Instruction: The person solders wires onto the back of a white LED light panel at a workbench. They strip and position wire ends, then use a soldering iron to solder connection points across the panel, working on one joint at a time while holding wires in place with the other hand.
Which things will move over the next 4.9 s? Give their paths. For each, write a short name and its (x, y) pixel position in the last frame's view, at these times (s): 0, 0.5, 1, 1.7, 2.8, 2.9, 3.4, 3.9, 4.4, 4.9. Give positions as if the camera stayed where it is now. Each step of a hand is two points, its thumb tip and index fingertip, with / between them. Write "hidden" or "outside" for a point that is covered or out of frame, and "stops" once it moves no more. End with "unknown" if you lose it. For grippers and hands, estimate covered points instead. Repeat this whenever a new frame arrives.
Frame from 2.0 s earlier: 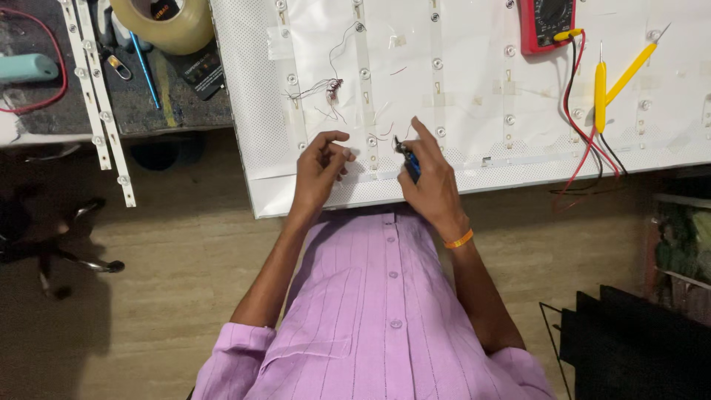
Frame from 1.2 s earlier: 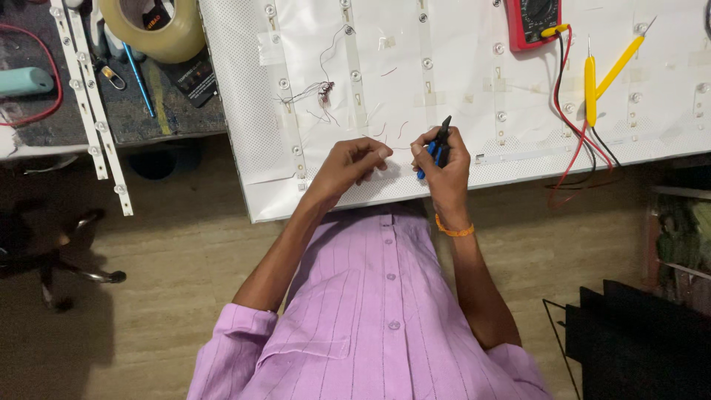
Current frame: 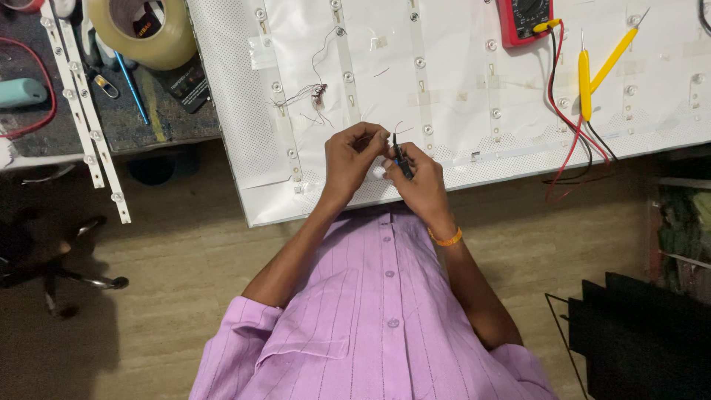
blue-handled wire cutters: (401, 159) (406, 148) (427, 130) (412, 151) (443, 111) (451, 105) (458, 56) (471, 77) stops
short thin red wire piece: (389, 138) (392, 130) (398, 135) (400, 127) (383, 127) (383, 127) hidden hidden hidden hidden
short thin red wire piece: (381, 72) (381, 72) (381, 72) (381, 72) (381, 72) (381, 72) (381, 72) (389, 81) (398, 90) hidden
left hand: (384, 134)/(388, 135) (385, 126)/(389, 126) (390, 135)/(394, 139) (392, 123)/(396, 123) (360, 100)/(373, 105) (352, 105)/(359, 105) (324, 117)/(327, 118) (363, 144)/(364, 146) (385, 100)/(387, 91) (346, 110)/(349, 108)
right hand: (388, 161)/(391, 157) (392, 149)/(393, 151) (403, 134)/(413, 123) (398, 151)/(400, 143) (426, 112)/(430, 104) (433, 106)/(439, 95) (433, 66)/(455, 41) (397, 83)/(401, 75) (407, 86)/(405, 95) (392, 86)/(397, 69)

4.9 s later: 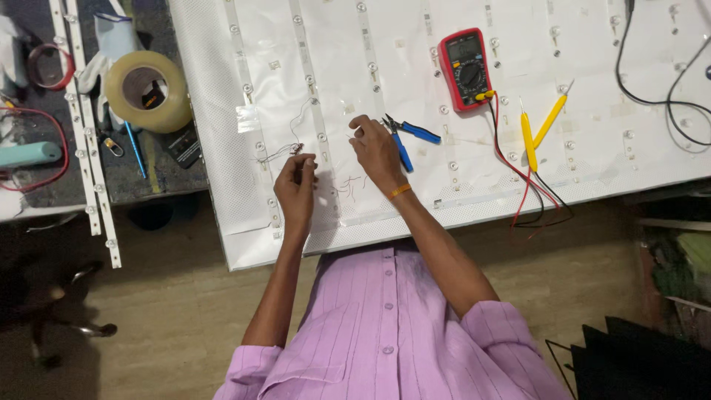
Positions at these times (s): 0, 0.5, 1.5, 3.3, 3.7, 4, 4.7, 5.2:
green and black soldering iron: hidden hidden hidden hidden (479, 208) (464, 226) (475, 238) (479, 241)
short thin red wire piece: hidden hidden (405, 186) (366, 186) (421, 184) (443, 186) (458, 202) (460, 202)
left hand: (309, 160)/(313, 157) (330, 164)/(332, 162) (398, 186)/(396, 177) (366, 192)/(366, 194) (405, 182)/(409, 184) (419, 187)/(425, 186) (439, 199)/(443, 199) (439, 200)/(444, 200)
right hand: (351, 139)/(353, 124) (358, 136)/(363, 125) (405, 193)/(402, 186) outside (478, 219)/(490, 195) (453, 223)/(469, 209) (461, 234)/(477, 223) (466, 236)/(482, 224)

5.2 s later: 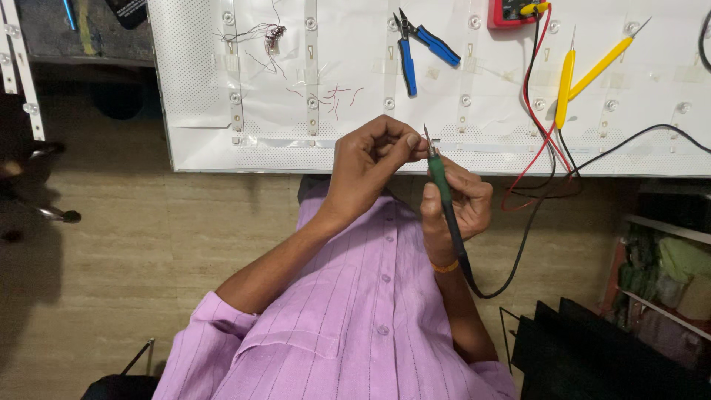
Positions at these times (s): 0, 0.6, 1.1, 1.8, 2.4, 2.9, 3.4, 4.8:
green and black soldering iron: (444, 196) (447, 192) (509, 180) outside (619, 28) (391, 57) (389, 25) (384, 103)
blue solder spool: hidden hidden hidden outside (576, 11) (369, 56) (374, 27) (379, 27)
short thin red wire piece: (425, 141) (428, 138) (398, 137) (355, 154) (350, 90) (352, 80) (329, 71) (339, 59)
left hand: (410, 139)/(416, 141) (413, 136)/(418, 137) (384, 128)/(385, 134) (340, 145)/(344, 151) (345, 90)/(341, 90) (351, 83)/(350, 87) (327, 73)/(327, 76) (333, 63)/(331, 58)
right hand: (431, 187)/(453, 178) (433, 184)/(455, 174) (506, 162)/(519, 153) outside (567, 20)/(609, 0) (375, 72)/(377, 42) (374, 38)/(376, 11) (366, 93)/(370, 80)

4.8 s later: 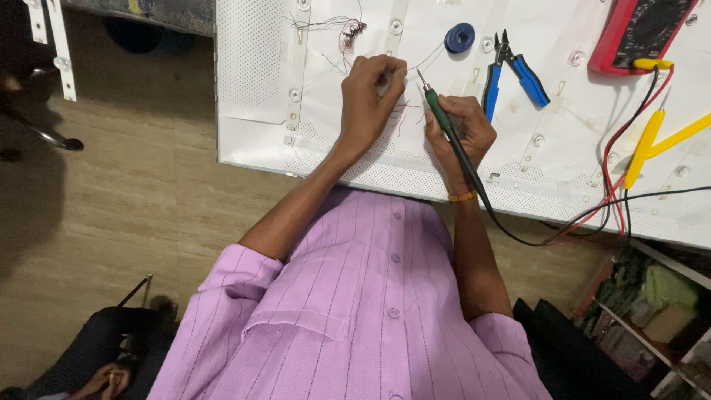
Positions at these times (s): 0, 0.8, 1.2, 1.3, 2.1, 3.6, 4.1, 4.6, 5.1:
green and black soldering iron: (449, 129) (445, 128) (444, 128) (444, 128) (444, 127) (472, 141) (617, 341) (516, 203) (492, 194)
short thin red wire piece: (410, 70) (411, 71) (411, 73) (411, 72) (411, 71) (412, 72) (440, 113) (475, 171) (457, 174)
left hand: (402, 74)/(400, 66) (405, 75)/(403, 67) (406, 75)/(405, 69) (406, 74)/(403, 68) (406, 74)/(403, 70) (407, 73)/(402, 72) (430, 114)/(427, 113) (466, 170)/(460, 167) (452, 173)/(440, 169)
right hand: (430, 113)/(439, 101) (429, 113)/(435, 103) (428, 112)/(436, 102) (428, 112)/(436, 102) (428, 112)/(435, 101) (455, 123)/(471, 113) (668, 328)/(674, 310) (482, 173)/(511, 178) (458, 166)/(483, 175)

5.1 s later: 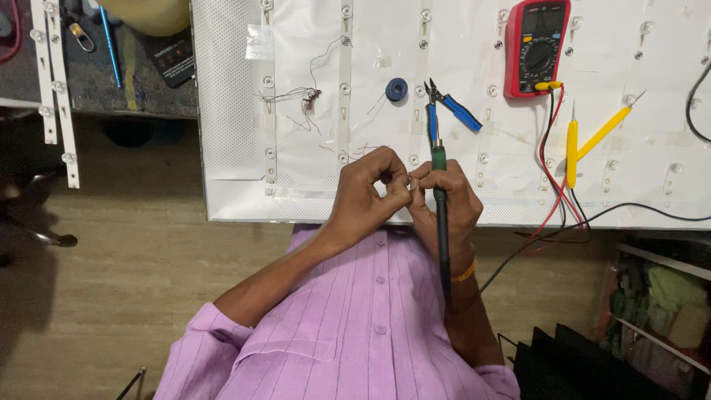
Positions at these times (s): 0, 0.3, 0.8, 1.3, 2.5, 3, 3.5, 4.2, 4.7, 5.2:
green and black soldering iron: (441, 194) (463, 186) (478, 238) (449, 250) (408, 203) (406, 183) (401, 167) stops
short thin red wire piece: (410, 184) (401, 196) (404, 171) (354, 154) (336, 175) (339, 179) stops
left hand: (406, 185)/(395, 183) (391, 195)/(386, 195) (393, 160)/(393, 172) (346, 158)/(346, 157) (330, 180)/(329, 174) (335, 185)/(334, 180) stops
right hand: (409, 178)/(428, 179) (433, 173)/(450, 168) (461, 225)/(470, 225) (438, 236)/(435, 231) (392, 193)/(397, 183) (386, 187)/(385, 175) (381, 173)/(386, 163) (378, 179)/(382, 167) stops

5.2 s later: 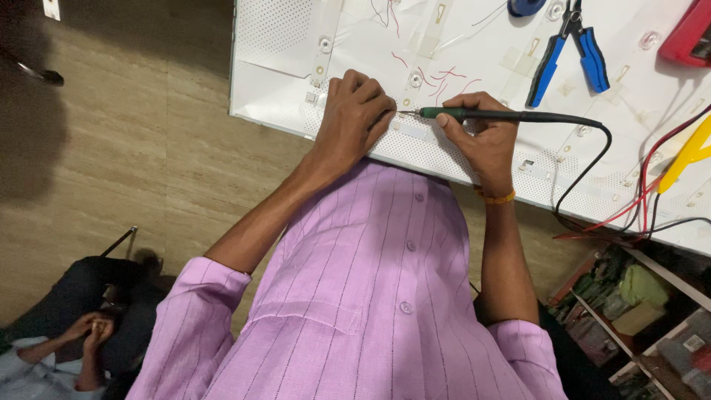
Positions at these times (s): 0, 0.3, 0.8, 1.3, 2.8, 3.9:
right hand: (439, 119)/(449, 104) (438, 118)/(449, 104) (445, 116)/(456, 104) (439, 118)/(449, 105) (439, 114)/(450, 110) (454, 108)/(465, 105)

